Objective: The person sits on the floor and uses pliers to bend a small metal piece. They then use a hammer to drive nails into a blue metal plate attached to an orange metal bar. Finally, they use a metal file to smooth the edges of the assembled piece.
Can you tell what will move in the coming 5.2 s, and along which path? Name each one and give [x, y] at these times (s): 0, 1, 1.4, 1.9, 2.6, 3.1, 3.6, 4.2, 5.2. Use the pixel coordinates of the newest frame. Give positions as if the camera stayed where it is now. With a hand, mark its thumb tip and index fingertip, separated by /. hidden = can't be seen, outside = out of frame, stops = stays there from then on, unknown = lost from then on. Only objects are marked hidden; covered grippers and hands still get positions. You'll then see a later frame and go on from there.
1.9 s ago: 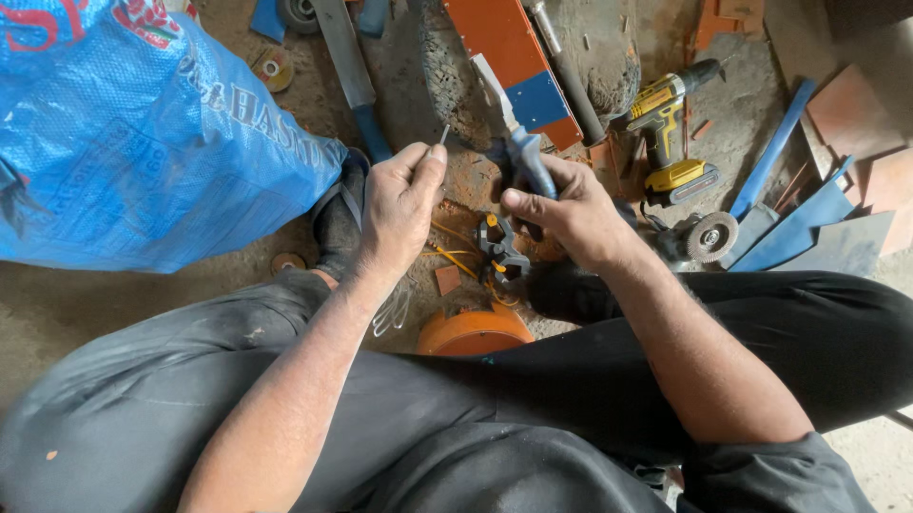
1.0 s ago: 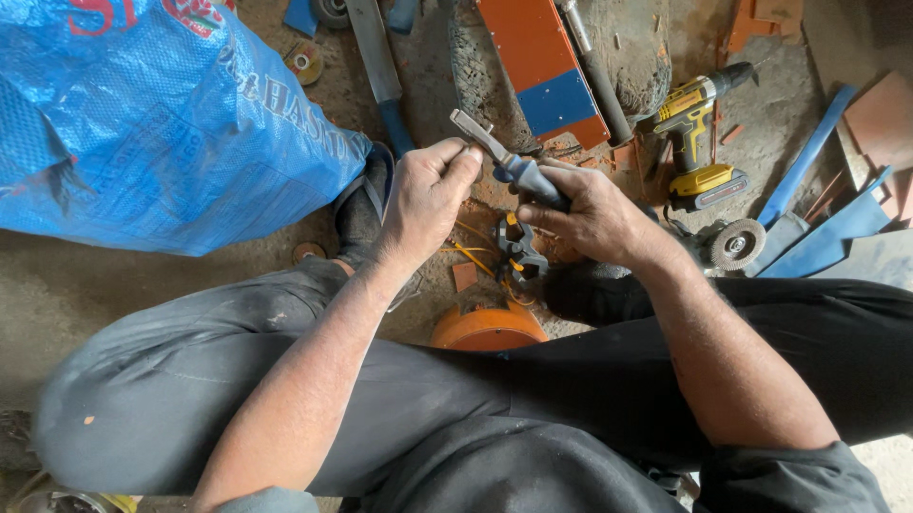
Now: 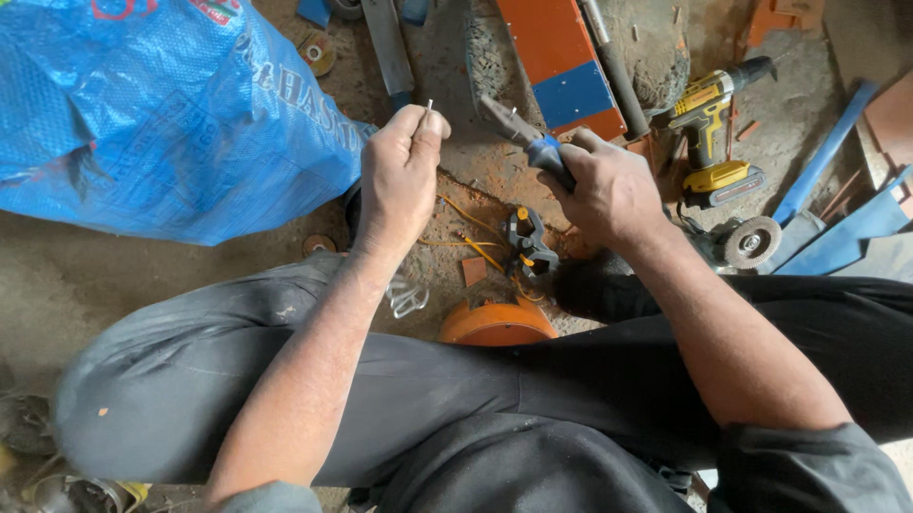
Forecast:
blue-handled pliers: [536, 145] [524, 133] [527, 133] [534, 123] [600, 95] stops
coil of silver wire: [407, 296] [474, 259] [473, 267] [492, 249] [484, 266] [504, 265] [471, 294] hidden hidden
left hand: [442, 116]/[453, 135] [502, 175]/[505, 172] [508, 182]/[514, 182] [482, 169]/[478, 156] [461, 151]/[466, 148] [511, 161]/[525, 158] [523, 171]/[528, 169] [522, 169]/[527, 171] [525, 172]/[524, 184]
right hand: [539, 179]/[559, 169] [510, 190]/[531, 124] [520, 182]/[532, 127] [521, 173]/[538, 128] [552, 155]/[573, 105] [546, 159]/[570, 101] [543, 156]/[569, 98] [540, 154]/[566, 104] [540, 159]/[569, 110]

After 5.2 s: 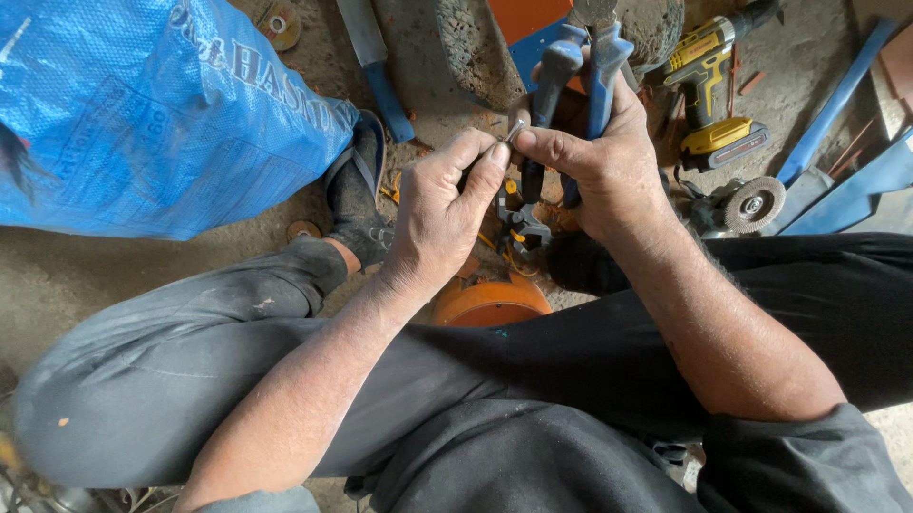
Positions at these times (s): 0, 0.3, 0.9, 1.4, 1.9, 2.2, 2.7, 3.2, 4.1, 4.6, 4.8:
blue-handled pliers: [585, 60] [583, 59] outside outside [528, 129] [513, 150] [514, 162] [507, 192] [494, 218] [447, 272] [447, 272]
coil of silver wire: hidden hidden [419, 298] [408, 283] [406, 292] [406, 299] [407, 308] [420, 283] [452, 283] [452, 289] [459, 291]
left hand: [504, 153]/[505, 167] [505, 151]/[505, 167] [492, 148]/[490, 170] [469, 123]/[472, 146] [473, 121]/[477, 142] [476, 130]/[487, 129] [474, 145]/[482, 157] [405, 153]/[361, 120] [442, 128]/[436, 138] [476, 145]/[479, 142] [489, 147]/[493, 147]
right hand: [519, 138]/[549, 81] [519, 140]/[545, 78] [658, 14]/outside [645, 14]/outside [529, 185]/[531, 176] [517, 194]/[532, 178] [511, 198]/[525, 192] [511, 206]/[528, 192] [496, 235]/[513, 218] [490, 181]/[495, 150] [490, 173]/[503, 152]

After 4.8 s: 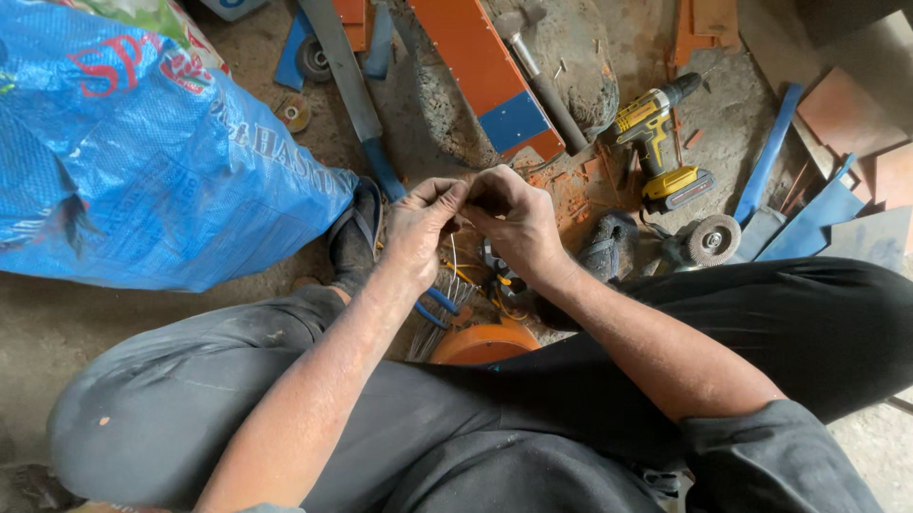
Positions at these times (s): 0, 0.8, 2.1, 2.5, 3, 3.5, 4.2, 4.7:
coil of silver wire: [442, 311] [425, 326] stops
orange sheath with blue plate: [481, 66] [446, 47] [331, 57] [494, 189] [454, 201] [453, 171] [443, 138] [446, 137]
short metal pin: hidden hidden [505, 119] [529, 106] [560, 89] [514, 128] [495, 111] [496, 112]
left hand: [459, 189]/[463, 190] [480, 119]/[438, 127] [456, 176]/[439, 137] [489, 214]/[473, 134] [464, 169]/[458, 164] [473, 147]/[468, 147] [474, 155]/[469, 151] [475, 154]/[466, 148]
right hand: [460, 209]/[469, 191] [559, 128]/[555, 112] [519, 126]/[522, 115] [533, 140]/[527, 122] [571, 98]/[575, 83] [522, 128]/[522, 120] [505, 116]/[505, 104] [503, 114]/[509, 110]

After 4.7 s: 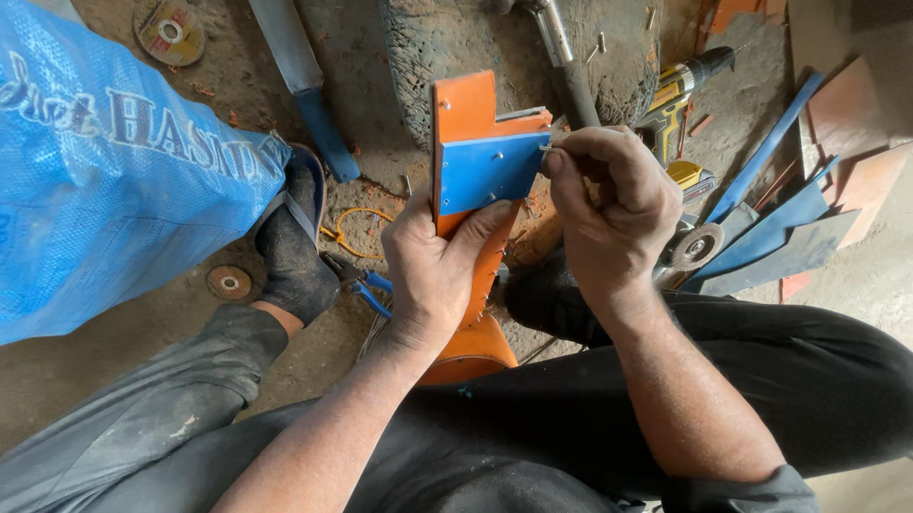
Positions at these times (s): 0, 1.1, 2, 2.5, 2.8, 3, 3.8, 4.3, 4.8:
orange sheath with blue plate: [486, 214] [484, 211] [448, 195] [420, 197] [411, 189] stops
ball-peen hammer: [566, 66] [566, 66] [566, 66] [581, 80] [548, 137] [539, 133] [543, 133] [519, 152] [528, 143]
left hand: [504, 205]/[489, 187] [456, 228]/[451, 221] [469, 176]/[442, 165] [435, 149]/[396, 133] [427, 141]/[397, 138] [425, 136]/[388, 134] [419, 137]/[394, 137] [430, 132]/[390, 126] [425, 134]/[397, 138]
right hand: [554, 153]/[568, 154] [571, 164]/[544, 168] [565, 130]/[585, 127] [590, 120]/[614, 65] [557, 183]/[558, 149] [545, 188]/[553, 148] [545, 183]/[553, 144] [534, 186]/[541, 145] [526, 179]/[533, 139]

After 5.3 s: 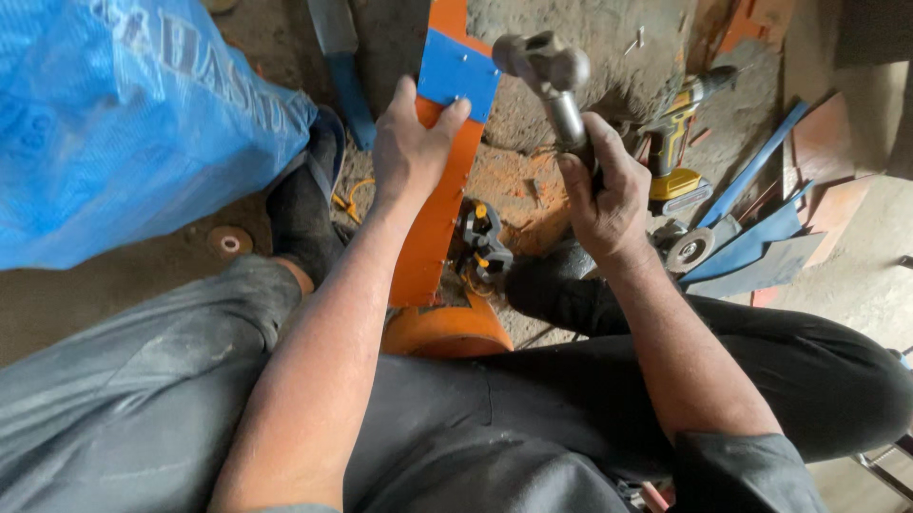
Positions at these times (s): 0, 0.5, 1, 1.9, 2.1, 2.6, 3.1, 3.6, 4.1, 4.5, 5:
orange sheath with blue plate: [447, 154] [444, 155] [469, 168] [462, 155] [458, 155] [466, 152] [475, 146] [507, 124] [520, 125] [519, 133] [527, 136]
ball-peen hammer: [566, 118] [574, 121] [668, 67] [658, 34] stops
short metal pin: hidden hidden hidden [661, 51] [661, 51] [660, 51] [622, 70] [567, 97] [574, 92] [571, 89] [576, 96]
left hand: [465, 102]/[430, 100] [468, 103]/[422, 86] [471, 94]/[531, 116] [493, 107]/[463, 103] [482, 104]/[457, 108] [494, 111]/[459, 102] [497, 104]/[467, 102] [524, 89]/[497, 89] [537, 99]/[508, 96] [539, 100]/[507, 97] [542, 119]/[513, 109]
right hand: [562, 153]/[577, 115] [560, 150]/[574, 112] [587, 137]/[616, 85] [665, 70]/[674, 66] [667, 62]/[675, 60] [644, 67]/[655, 70] [576, 95]/[587, 81] [563, 107]/[571, 90] [575, 102]/[587, 90] stops

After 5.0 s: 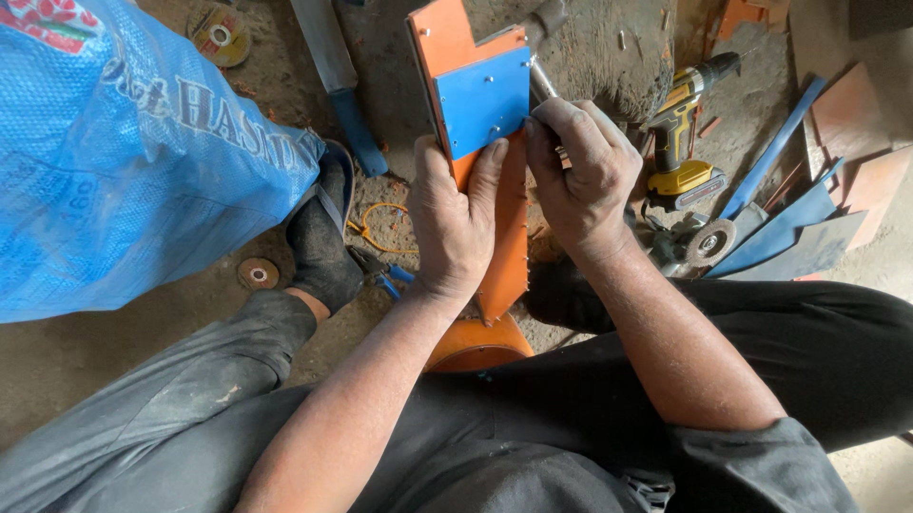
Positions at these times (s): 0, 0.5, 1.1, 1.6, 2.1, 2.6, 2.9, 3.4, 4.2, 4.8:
orange sheath with blue plate: [488, 164] [477, 173] [398, 155] [354, 149] [372, 180] [373, 190] [368, 194] [370, 186] [503, 203] [530, 223]
short metal pin: [529, 121] [520, 105] hidden hidden hidden hidden hidden hidden hidden [608, 175]
left hand: [500, 146]/[472, 140] [476, 138]/[457, 137] [386, 115]/[375, 108] [312, 61]/[275, 37] [327, 87]/[328, 113] [324, 100]/[326, 127] [323, 101]/[323, 128] [328, 94]/[325, 100] [503, 134]/[521, 105] [532, 157]/[561, 143]
right hand: [532, 119]/[539, 111] [513, 127]/[526, 104] [552, 104]/[558, 97] [561, 122]/[560, 126] [462, 239]/[454, 230] [449, 212]/[453, 208] [437, 190]/[433, 183] [442, 187]/[439, 178] [634, 185]/[626, 172] [622, 189]/[622, 170]

